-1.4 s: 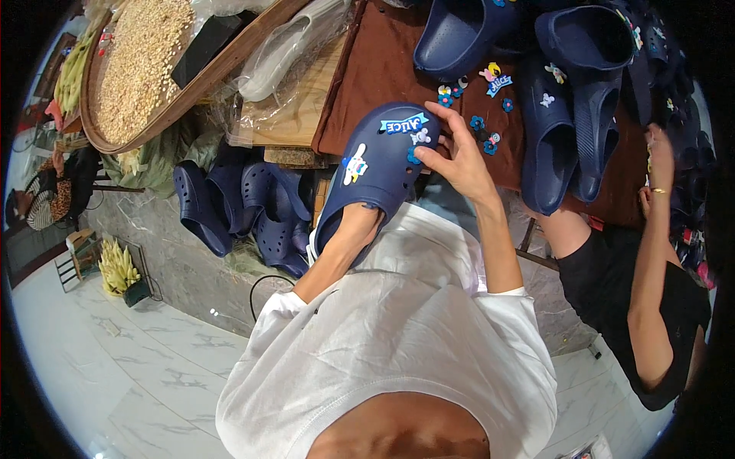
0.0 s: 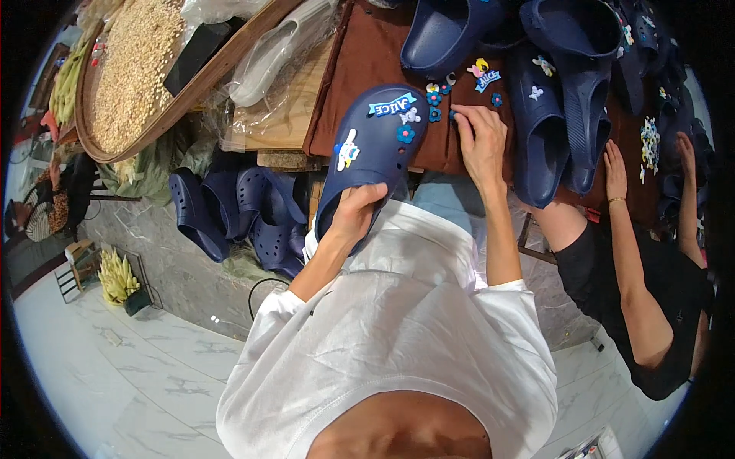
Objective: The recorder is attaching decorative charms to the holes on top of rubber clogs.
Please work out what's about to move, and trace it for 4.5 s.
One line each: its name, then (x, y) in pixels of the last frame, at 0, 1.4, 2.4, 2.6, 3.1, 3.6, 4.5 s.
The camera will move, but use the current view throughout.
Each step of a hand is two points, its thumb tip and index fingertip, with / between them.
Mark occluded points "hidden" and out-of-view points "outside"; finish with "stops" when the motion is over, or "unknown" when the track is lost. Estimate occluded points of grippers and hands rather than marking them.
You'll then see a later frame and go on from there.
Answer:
blue flower charm: (455, 115) (405, 152) (399, 150) stops
round blue and white charm: hidden (466, 125) (466, 125) (467, 126) (446, 142) (404, 171) hidden
left hand: (375, 187)/(382, 166) (401, 181)/(388, 158) (396, 179)/(385, 157) (397, 179)/(385, 157) (395, 174)/(379, 155) (393, 176)/(385, 158) (398, 180)/(389, 158)
right hand: (456, 119)/(455, 108) (407, 147)/(412, 149) (465, 141)/(469, 124) (468, 135)/(472, 119) (454, 142)/(450, 133) (411, 170)/(408, 167) (408, 178)/(411, 169)

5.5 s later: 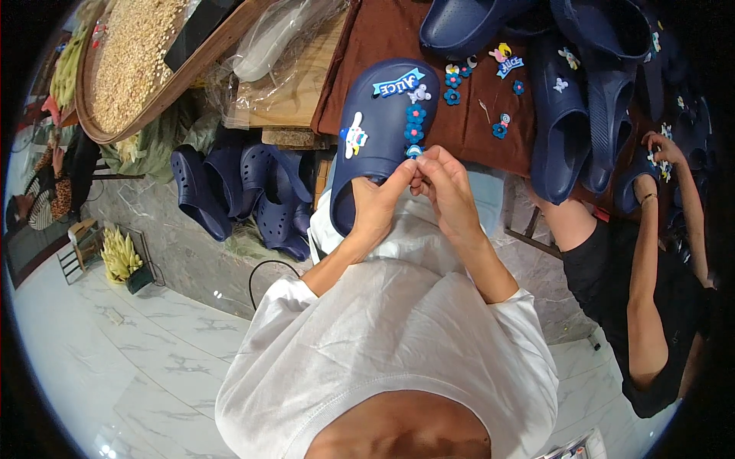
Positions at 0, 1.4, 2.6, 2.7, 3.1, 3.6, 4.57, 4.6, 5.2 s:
blue flower charm: (416, 114) (411, 122) (407, 113) (409, 113) (411, 111) (413, 114) (411, 120) (411, 121) (395, 116)
blue flower charm: (413, 133) (404, 141) (404, 132) (405, 132) (408, 130) (410, 133) (405, 139) (406, 140) (391, 134)
round blue and white charm: (413, 151) (403, 159) (483, 104) stops
small pink and teal charm: (505, 118) (505, 118) (505, 118) (501, 115) (421, 147) (408, 151) (401, 156) (402, 156) (391, 154)
left hand: (415, 164)/(410, 155) (405, 158)/(394, 148) (390, 156)/(369, 140) (392, 158)/(371, 141) (399, 155)/(387, 139) (411, 161)/(393, 147) (403, 161)/(393, 150) (404, 161)/(394, 149) (386, 153)/(375, 143)
right hand: (420, 158)/(417, 165) (408, 167)/(411, 166) (498, 121)/(511, 122) (495, 117)/(506, 118) (426, 153)/(431, 141) (415, 160)/(415, 146) (410, 155)/(411, 150) (410, 155)/(411, 151) (403, 164)/(407, 152)

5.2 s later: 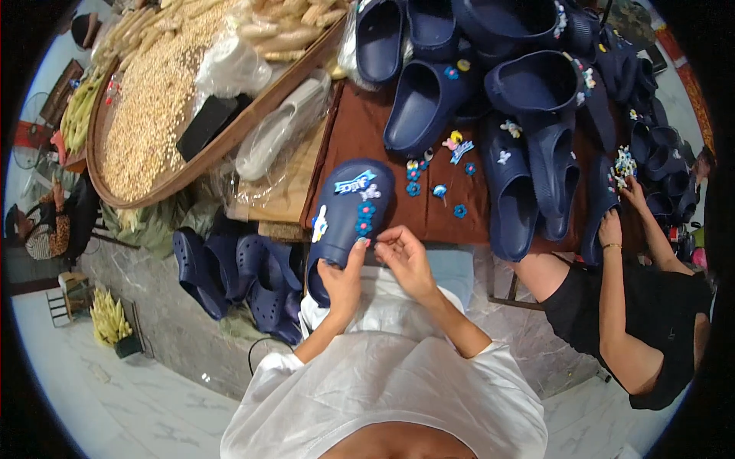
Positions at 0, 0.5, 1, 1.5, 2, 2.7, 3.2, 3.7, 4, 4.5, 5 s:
navy clog with white cartoon charms: (348, 220) (357, 167) outside (516, 1) (509, 29) (509, 29) hidden hidden hidden hidden hidden
navy rubber clog: (200, 273) (200, 273) (200, 273) (200, 273) (196, 261) (194, 258) (344, 231) (352, 227) (351, 231) (352, 238) (351, 246)
blue flower charm: (366, 210) (362, 130) hidden hidden hidden hidden hidden hidden hidden hidden hidden
blue flower charm: (364, 226) (363, 149) hidden hidden hidden hidden hidden hidden hidden hidden hidden
round blue and white charm: (440, 190) (440, 190) (440, 190) (440, 190) (440, 190) (439, 188) (439, 188) (420, 183) (393, 194) (399, 204) (406, 216)
small pink and teal charm: (363, 242) (371, 167) hidden hidden hidden hidden hidden hidden hidden hidden hidden
left hand: (360, 242)/(352, 234) (342, 193)/(355, 173) (318, 248)/(324, 234) (290, 263)/(292, 250) (188, 273)/(188, 288) (167, 274)/(175, 266) (332, 259)/(334, 251) (343, 233)/(352, 218) (352, 235)/(360, 214) (359, 246)/(367, 234) (364, 263)/(365, 245)
right hand: (376, 250)/(379, 240) (366, 267)/(382, 226) (471, 30)/(461, 39) outside (391, 218)/(385, 215) (441, 195)/(442, 182) (439, 192)/(444, 178) (424, 191)/(423, 181) (396, 205)/(397, 189) (405, 208)/(403, 198) (404, 219)/(410, 184)

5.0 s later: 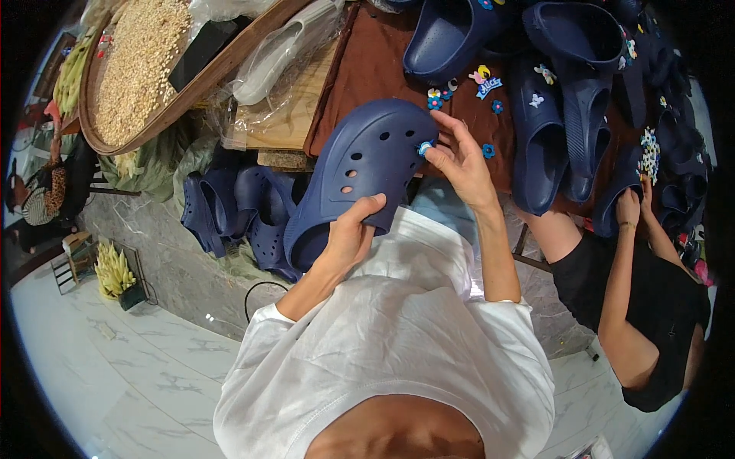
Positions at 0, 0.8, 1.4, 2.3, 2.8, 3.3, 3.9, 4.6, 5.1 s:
navy rubber clog: (361, 178) (364, 184) (361, 181) (358, 189) (355, 192) (355, 190) (352, 180) stops
round blue and white charm: (425, 148) (424, 153) (418, 153) (428, 162) (429, 170) (429, 172) (402, 157) (429, 161) (429, 166)
blue flower charm: (488, 150) (488, 150) (486, 154) (420, 145) (423, 155) (422, 157) (388, 142) (420, 147) hidden
blue flower charm: (433, 118) (433, 118) (433, 118) (433, 118) (433, 118) (433, 118) (433, 118) (423, 137) (412, 144)
left hand: (375, 197)/(377, 178) (376, 203)/(379, 189) (364, 190)/(364, 170) (379, 196)/(379, 181) (387, 208)/(378, 178) (387, 212)/(379, 182) (346, 193)/(348, 173) (377, 191)/(377, 179) (394, 201)/(386, 171)
right hand: (423, 151)/(431, 114) (421, 157)/(429, 117) (479, 158)/(486, 145) (425, 144)/(422, 134) (426, 153)/(429, 123) (423, 158)/(427, 120) (456, 130)/(455, 120) (430, 139)/(425, 132) (418, 142)/(417, 131)

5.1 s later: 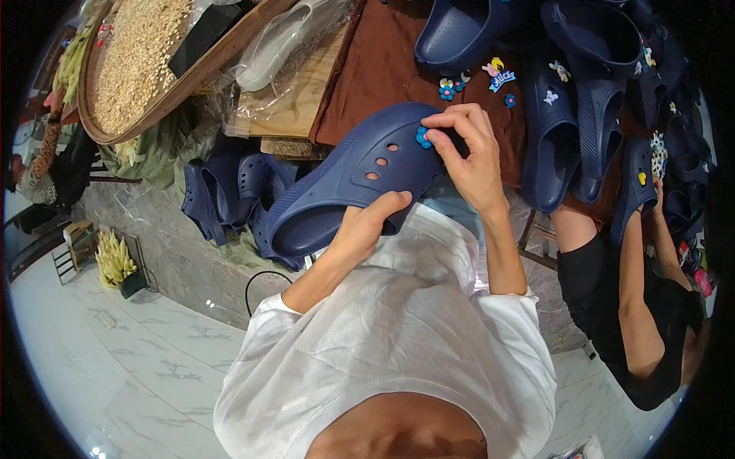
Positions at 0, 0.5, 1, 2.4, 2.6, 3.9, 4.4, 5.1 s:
navy rubber clog: (358, 177) (362, 181) (365, 172) (376, 171) (380, 164) (375, 168) stops
round blue and white charm: (441, 160) (441, 166) (441, 171) (449, 180) (452, 180) hidden hidden hidden
Alice banner charm: (502, 80) (502, 80) (502, 80) (492, 84) (475, 103) (404, 161) (388, 163) (398, 157)
left hand: (403, 195)/(395, 163) (400, 190)/(398, 166) (385, 187)/(382, 162) (388, 178)/(382, 158) (391, 175)/(388, 156) (384, 155)/(395, 154) (395, 161)/(400, 158) (375, 148)/(395, 150)
right hand: (430, 134)/(430, 123) (429, 143)/(431, 120) (421, 143)/(427, 112) (488, 90)/(495, 71) (469, 105)/(483, 93) (408, 167)/(412, 154) (407, 172)/(406, 157) (424, 166)/(425, 152)

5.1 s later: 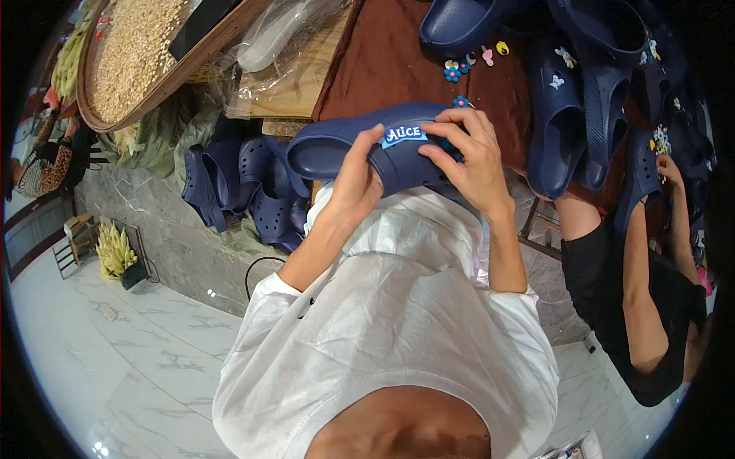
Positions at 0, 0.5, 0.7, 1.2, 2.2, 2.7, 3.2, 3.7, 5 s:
navy rubber clog: (381, 149) (380, 135) (381, 130) (391, 117) (389, 126) (391, 135) (376, 137) (377, 137) (379, 128)
round blue and white charm: hidden (434, 122) (431, 110) (440, 90) (449, 101) (436, 100) (411, 89) (418, 88) (423, 93)
blue flower charm: hidden (422, 103) (417, 93) (421, 76) (432, 86) (417, 87) (390, 80) (398, 79) (400, 84)
blue flower charm: hidden (395, 97) (388, 89) (393, 77) (399, 87) (391, 92) (365, 88) (372, 86) (370, 92)
Alice banner charm: (404, 134) (354, 122) (352, 119) (359, 112) (363, 126) (361, 130) (343, 130) (349, 127) (348, 139)
blue flower charm: (461, 102) (461, 102) (461, 102) (468, 103) (435, 123) (428, 123) (407, 110) (413, 110) (417, 116)
blue flower charm: (452, 73) (452, 73) (452, 73) (452, 73) (452, 73) (452, 73) (453, 74) (461, 93) (415, 134)
left hand: (380, 126)/(400, 129) (355, 150)/(369, 129) (354, 148)/(370, 120) (374, 139)/(381, 113) (404, 170)/(403, 132) (394, 164)/(401, 131) (376, 154)/(381, 127) (384, 150)/(383, 131) (396, 165)/(390, 136)
right hand: (430, 145)/(431, 131) (454, 127)/(452, 114) (469, 120)/(469, 106) (466, 109)/(471, 98) (438, 121)/(453, 92) (439, 122)/(450, 98) (456, 77)/(462, 70) (454, 96)/(460, 83) (419, 135)/(423, 127)

